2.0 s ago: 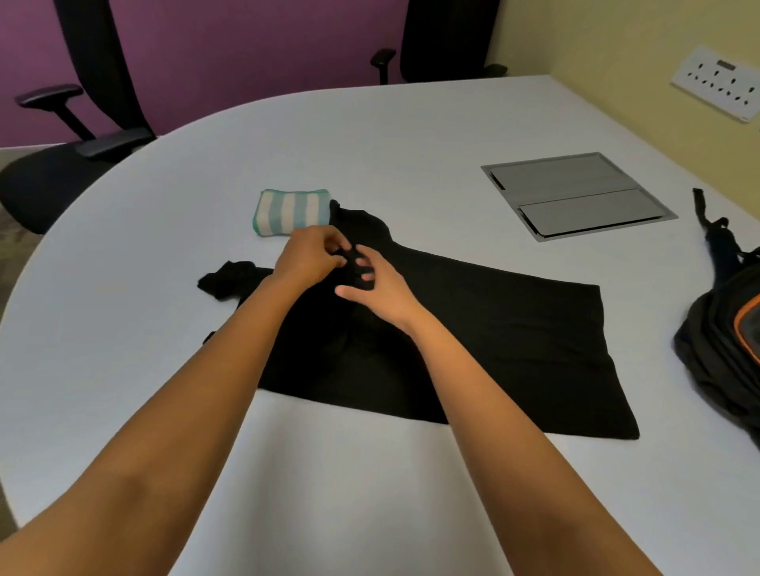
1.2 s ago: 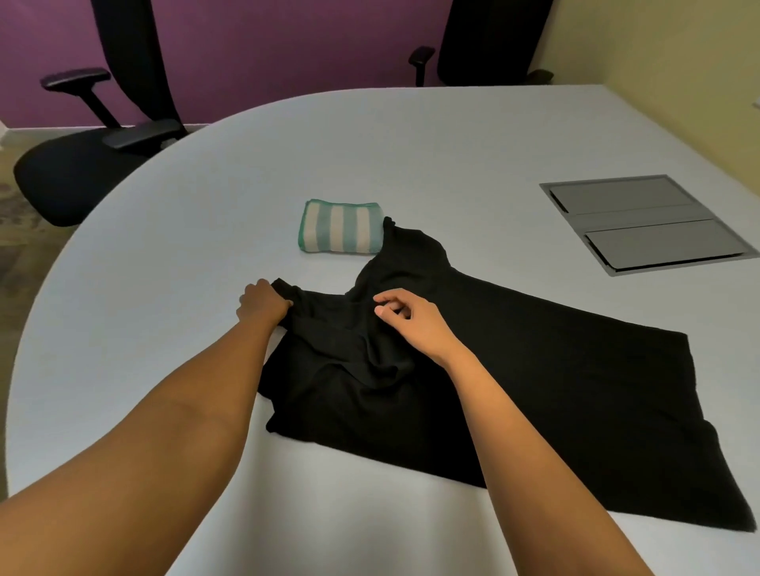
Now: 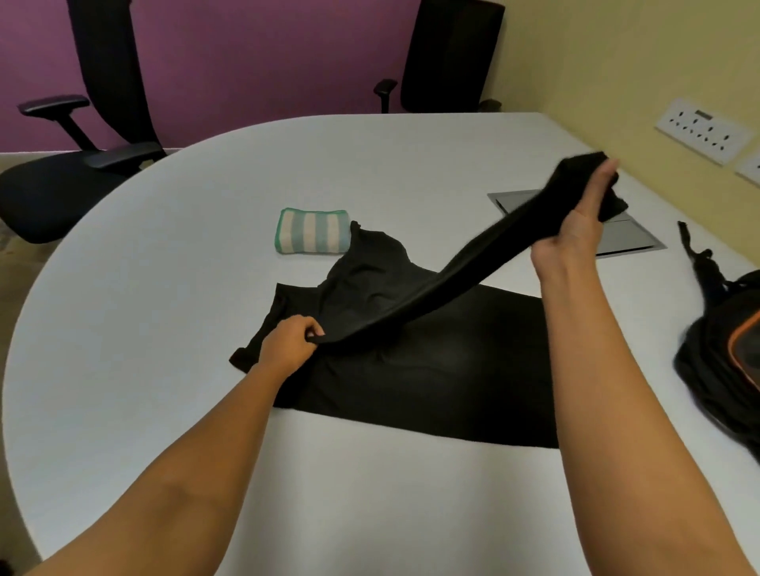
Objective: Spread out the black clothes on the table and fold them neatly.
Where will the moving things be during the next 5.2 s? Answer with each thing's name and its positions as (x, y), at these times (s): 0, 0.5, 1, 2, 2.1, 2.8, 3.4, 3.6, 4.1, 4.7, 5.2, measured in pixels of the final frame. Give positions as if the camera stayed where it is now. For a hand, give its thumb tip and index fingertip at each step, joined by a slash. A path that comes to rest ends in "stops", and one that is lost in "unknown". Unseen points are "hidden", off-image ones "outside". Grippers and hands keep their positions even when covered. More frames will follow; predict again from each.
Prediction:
black long-sleeved shirt: (427, 350) (444, 359) (453, 356) (456, 356) (457, 358) (454, 359) (456, 361) (458, 361) (456, 358) stops
left hand: (313, 339)/(320, 336) (295, 338)/(290, 336) (308, 327)/(302, 316) (379, 326)/(373, 314) (372, 337)/(367, 327) (365, 384)/(354, 354) (349, 384)/(342, 380) (331, 371)/(326, 372) (316, 357)/(296, 357) (281, 350)/(280, 369) (414, 351)/(409, 334)

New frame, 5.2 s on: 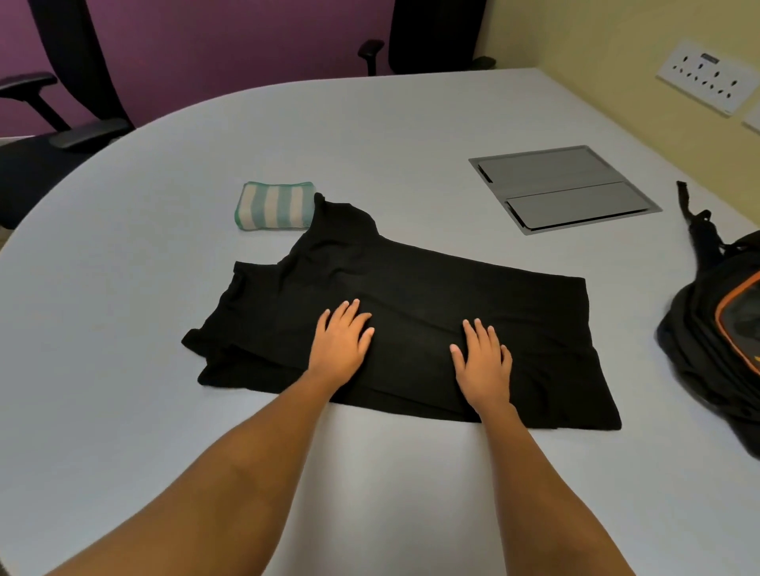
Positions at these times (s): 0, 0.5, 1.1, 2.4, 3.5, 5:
left hand: (369, 325)/(366, 308) (351, 326)/(336, 299) (326, 212)/(313, 211) (308, 217)/(296, 233) (347, 218)/(346, 222) (310, 175)/(308, 163)
right hand: (456, 343)/(468, 319) (498, 343)/(514, 324) (480, 268)/(490, 255) (360, 235)/(351, 233) (353, 220)/(355, 230) (383, 277)/(389, 260)

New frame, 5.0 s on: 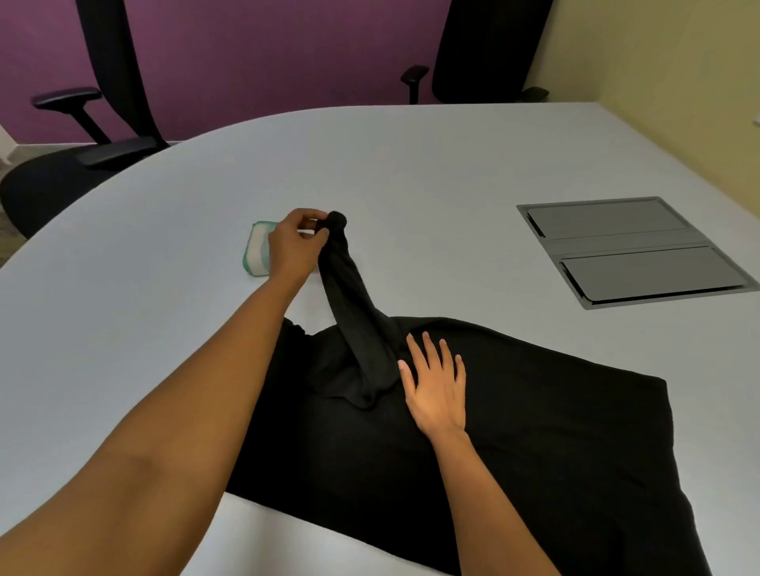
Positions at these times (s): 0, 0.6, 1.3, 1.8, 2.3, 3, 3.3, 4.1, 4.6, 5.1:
black long-sleeved shirt: (422, 445) (423, 435) (414, 426) (415, 427) (392, 445) (374, 474) (378, 472) (385, 459) (389, 458) (394, 458)
folded teal and white striped towel: (262, 248) (262, 248) (262, 248) (262, 248) (262, 248) (262, 248) (262, 248) (262, 248) (262, 248) (281, 242)
left hand: (324, 229)/(323, 214) (401, 228)/(410, 200) (331, 251)/(325, 243) (290, 304)/(293, 303) (271, 402)/(252, 367) (293, 411)/(284, 377) (283, 407)/(269, 371) (346, 349)/(340, 321) (285, 291)/(272, 272) (281, 268)/(283, 259)
right hand: (403, 361)/(413, 332) (423, 202)/(450, 183) (378, 120)/(401, 94) (419, 307)/(430, 283) (386, 444)/(394, 396) (400, 430)/(407, 390) (455, 434)/(473, 397) (488, 370)/(503, 345) (523, 351)/(520, 336) (551, 371)/(539, 367)

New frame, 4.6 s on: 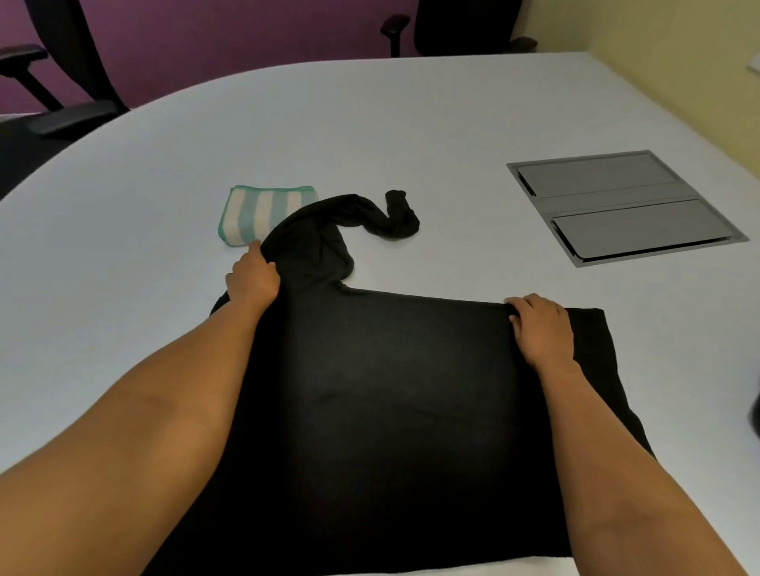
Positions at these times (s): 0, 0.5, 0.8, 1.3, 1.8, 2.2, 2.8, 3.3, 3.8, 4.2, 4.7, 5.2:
black long-sleeved shirt: (386, 422) (392, 422) (377, 441) (370, 467) (374, 457) (395, 457) (395, 458) (384, 457) (366, 462) (351, 471) (337, 505) (363, 470)
left hand: (270, 261)/(255, 241) (264, 236)/(265, 227) (199, 280)/(202, 274) (137, 380)/(153, 340) (375, 393)/(371, 363) (384, 407)/(370, 368) (378, 405)/(365, 371) (278, 319)/(274, 291) (295, 279)/(298, 277) (318, 303)/(336, 298) (321, 325)/(336, 325) (272, 391)/(276, 373)
right hand: (516, 311)/(513, 296) (544, 329)/(532, 325) (581, 368)/(564, 349) (608, 434)/(583, 403) (616, 401)/(627, 399) (681, 389)/(674, 380) (552, 397)/(557, 367) (485, 332)/(492, 308) (365, 269)/(376, 270) (348, 236)/(335, 261) (362, 339)/(335, 360) (473, 478)/(484, 465)

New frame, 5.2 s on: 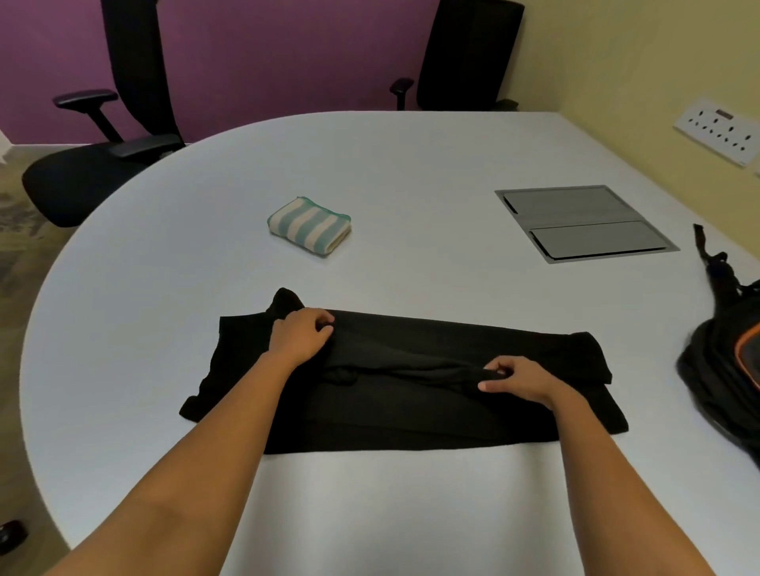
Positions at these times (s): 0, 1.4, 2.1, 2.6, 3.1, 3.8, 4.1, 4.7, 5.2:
left hand: (335, 324)/(334, 317) (343, 310)/(340, 307) (383, 370)/(365, 344) (360, 373)/(363, 340) (354, 371)/(358, 342) (415, 388)/(400, 364) (442, 362)/(443, 342) (436, 331)/(430, 316) (387, 354)/(375, 330)
right hand: (476, 386)/(483, 383) (503, 321)/(501, 317) (510, 344)/(528, 342) (510, 350)/(536, 352) (595, 337)/(586, 339) (607, 385)/(616, 402) (573, 395)/(610, 402) (586, 338)/(602, 315) (559, 370)/(570, 351)

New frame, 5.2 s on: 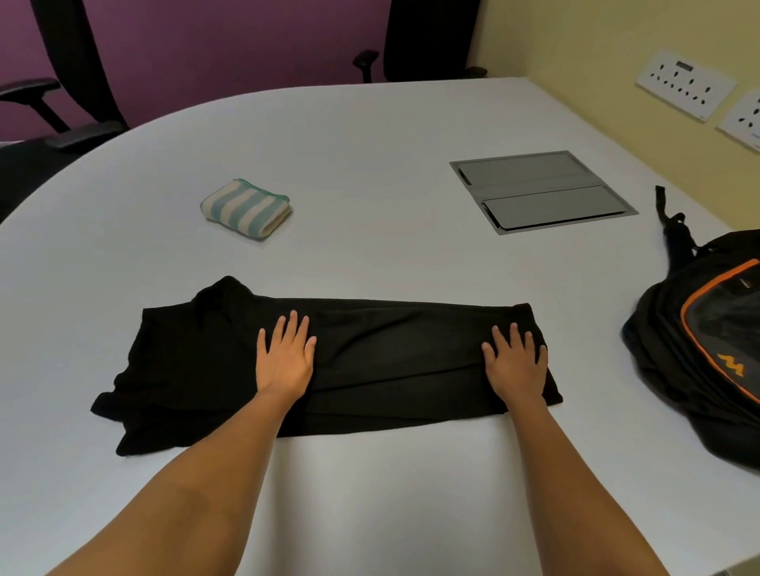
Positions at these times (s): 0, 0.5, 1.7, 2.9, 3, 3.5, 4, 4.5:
black long-sleeved shirt: (330, 368) (327, 371) (319, 367) (315, 371) (320, 369) (326, 369) (322, 367) (272, 373)
left hand: (310, 336)/(300, 312) (225, 293)/(214, 282) (221, 289)/(205, 283) (322, 343)/(313, 318) (324, 347)/(315, 319) (311, 353)/(296, 326) (307, 354)/(295, 328) (251, 277)/(255, 269)
right hand: (489, 342)/(504, 322) (349, 312)/(355, 296) (237, 352)/(253, 335) (410, 340)/(422, 315) (439, 344)/(450, 318) (489, 338)/(535, 331) (496, 331)/(511, 341) (346, 282)/(368, 258)

